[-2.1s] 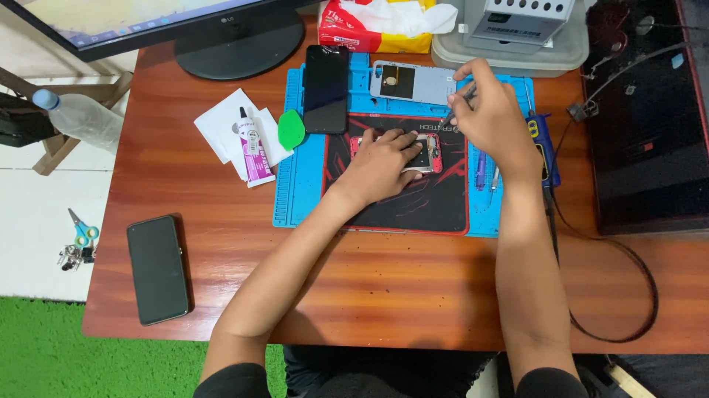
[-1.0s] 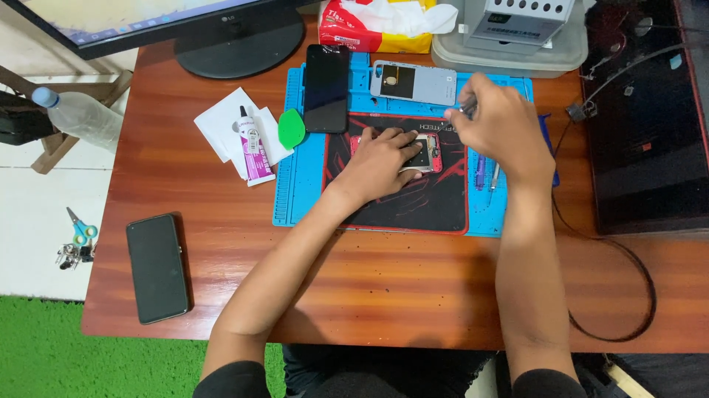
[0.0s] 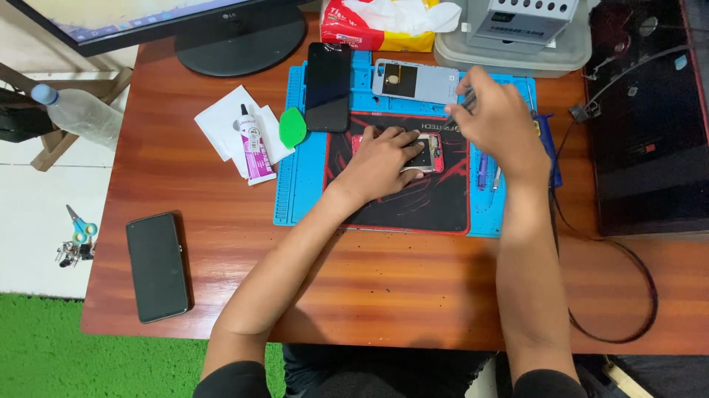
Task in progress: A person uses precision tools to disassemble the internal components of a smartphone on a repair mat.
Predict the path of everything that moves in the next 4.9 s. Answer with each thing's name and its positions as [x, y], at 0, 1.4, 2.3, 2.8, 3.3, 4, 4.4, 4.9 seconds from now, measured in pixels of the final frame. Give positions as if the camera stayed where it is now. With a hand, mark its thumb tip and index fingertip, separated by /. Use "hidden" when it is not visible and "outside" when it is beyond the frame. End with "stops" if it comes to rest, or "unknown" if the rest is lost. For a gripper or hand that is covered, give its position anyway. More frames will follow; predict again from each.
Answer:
red opened smartphone: [398, 151] [398, 151] [397, 152] [397, 145] [386, 125] [407, 116] [390, 129] [384, 133]
silver precision screwdriver: [459, 109] [458, 111] [463, 105] [493, 120] [444, 162] [436, 166] stops
left hand: [419, 175]/[421, 144] [420, 174]/[422, 143] [414, 185]/[419, 141] [410, 167]/[410, 136] [404, 116]/[396, 102] [414, 114]/[394, 93] [381, 82]/[395, 78] [373, 80]/[383, 74]
right hand: [447, 110]/[463, 100] [442, 108]/[466, 101] [454, 102]/[467, 91] [485, 105]/[499, 80] [433, 154]/[439, 134] [433, 81]/[425, 95] [416, 100]/[400, 96] [411, 98]/[399, 108]

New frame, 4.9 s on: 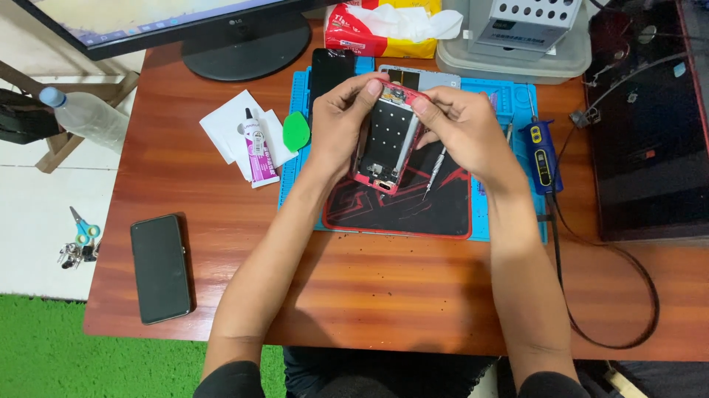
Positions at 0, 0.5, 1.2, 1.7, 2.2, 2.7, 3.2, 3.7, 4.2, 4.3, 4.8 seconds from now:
red opened smartphone: [388, 136] [382, 129] [362, 105] [366, 106] [377, 97] [391, 88] [391, 80] [375, 102] [385, 170] stops
silver precision screwdriver: [435, 170] [435, 170] [435, 170] [435, 170] [435, 170] [435, 170] [435, 170] [435, 170] [446, 161] [453, 148] [469, 91]
left hand: [377, 84]/[387, 78] [394, 95]/[373, 80] [313, 59]/[336, 60] [319, 64]/[335, 63] [330, 70]/[343, 68] [344, 83]/[350, 88] [344, 80]/[345, 85] [336, 70]/[342, 75] [408, 131]/[401, 122] [415, 140]/[409, 126] [418, 193]/[411, 123]
right hand: [415, 102]/[402, 111] [392, 122]/[405, 138] [403, 123]/[392, 124] [408, 124]/[397, 127] [416, 110]/[405, 107] [436, 87]/[424, 105] [437, 86]/[427, 89] [458, 102]/[457, 125] [445, 130]/[448, 124] [455, 117]/[454, 111] [478, 67]/[489, 51]

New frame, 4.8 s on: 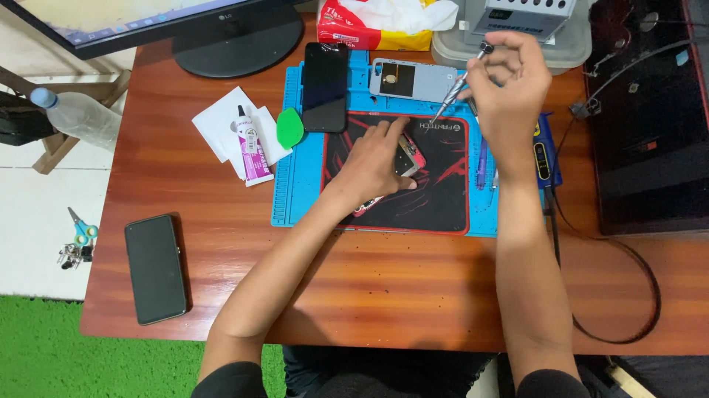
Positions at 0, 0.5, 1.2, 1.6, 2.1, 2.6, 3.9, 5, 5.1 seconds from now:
silver precision screwdriver: [459, 85] [450, 89] [439, 86] [446, 79] [457, 73] [472, 72] [457, 76] [461, 62] [471, 61]
left hand: [414, 190]/[406, 118] [416, 170]/[414, 135] [403, 115]/[408, 123] [398, 105]/[401, 117] [401, 110]/[408, 119] [407, 119]/[410, 116] [412, 124]/[411, 116] [418, 133]/[406, 93] [422, 159]/[413, 117]
right hand: [472, 59]/[483, 43] [464, 60]/[476, 44] [456, 62]/[473, 46] [471, 53]/[490, 38] [484, 48]/[505, 32] [493, 46]/[515, 29] [471, 55]/[491, 35] [449, 64]/[495, 24] [460, 61]/[506, 22]

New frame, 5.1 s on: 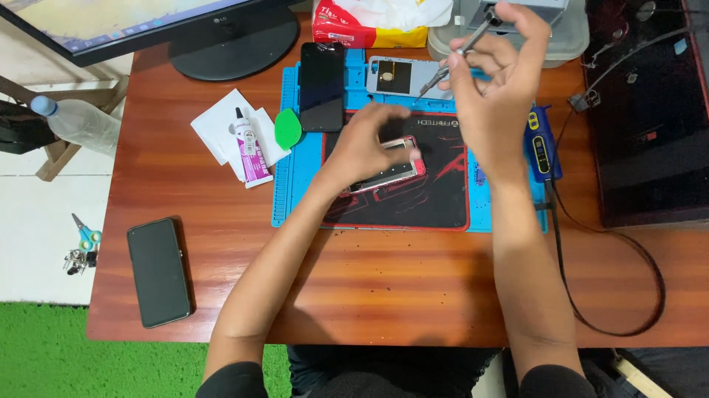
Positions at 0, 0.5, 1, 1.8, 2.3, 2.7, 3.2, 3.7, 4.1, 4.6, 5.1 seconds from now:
red opened smartphone: [377, 167] [378, 145] stops
silver precision screwdriver: [458, 56] [450, 73] [438, 98] [435, 99] [434, 102] [434, 111] [434, 116] stops
left hand: [419, 156]/[409, 114] [401, 168]/[400, 128] [402, 164]/[398, 131] [402, 165]/[398, 132] [402, 165]/[398, 131] [402, 164]/[398, 130] [401, 166]/[397, 132] stops
right hand: [452, 57]/[496, 16] [443, 72]/[470, 27] [431, 94]/[444, 59] [429, 98]/[441, 63] [429, 102]/[440, 72] [421, 111]/[435, 105] [426, 118]/[438, 110] [425, 114]/[435, 109] [428, 115]/[438, 110] [424, 117]/[434, 106] [421, 122]/[437, 107]

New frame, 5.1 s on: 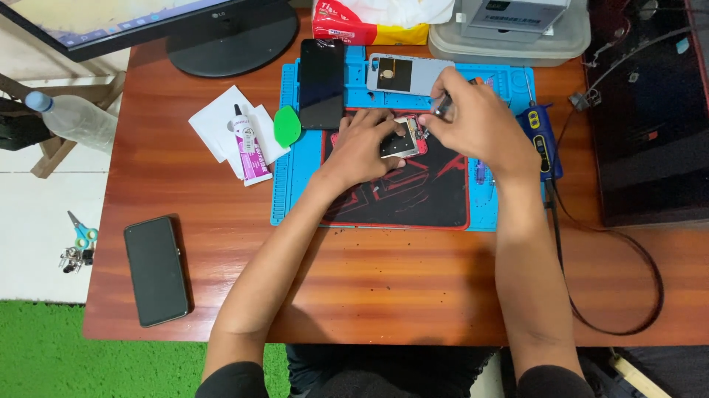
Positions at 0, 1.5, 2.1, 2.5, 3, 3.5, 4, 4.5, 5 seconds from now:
silver precision screwdriver: [436, 115] [431, 110] [429, 101] [429, 102] [442, 92] [452, 82] [444, 84] [451, 80] [441, 83]
left hand: [402, 167]/[402, 134] [412, 130]/[414, 118] [398, 122]/[402, 124] [391, 115]/[394, 126] [385, 112]/[390, 121] [390, 109]/[399, 114] [383, 104]/[393, 113] stops
right hand: [422, 120]/[438, 104] [424, 111]/[431, 99] [419, 98]/[431, 90] [422, 99]/[429, 90] [438, 94]/[446, 74] [445, 76]/[462, 67] [435, 79]/[454, 70] [440, 75]/[457, 66] [432, 79]/[450, 71]

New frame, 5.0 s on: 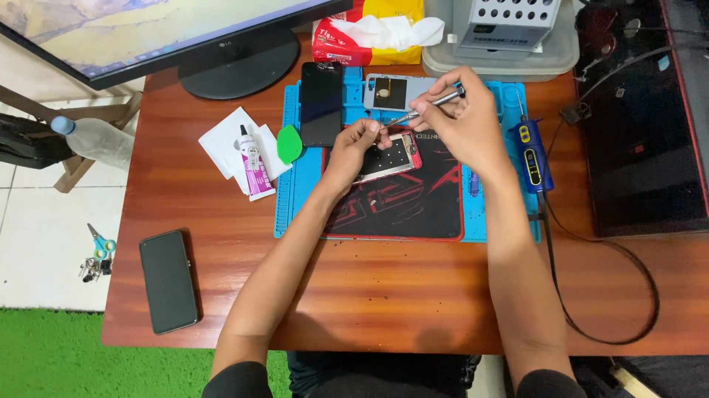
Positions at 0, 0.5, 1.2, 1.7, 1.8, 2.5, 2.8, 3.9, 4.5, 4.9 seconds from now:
silver precision screwdriver: [425, 107] [421, 108] [423, 116] [431, 134] [433, 133] [431, 134] stops
left hand: [377, 123]/[386, 135] [375, 123]/[384, 136] [386, 130]/[395, 127] [398, 158]/[398, 145] [399, 158]/[398, 147] stops
right hand: [418, 104]/[433, 96] [414, 105]/[428, 98] [420, 115]/[427, 107] [431, 135]/[431, 125] [429, 136]/[430, 126] [427, 140]/[429, 129] [428, 140]/[430, 129] [429, 139]/[430, 134] [426, 140]/[426, 130] [429, 145]/[424, 133]

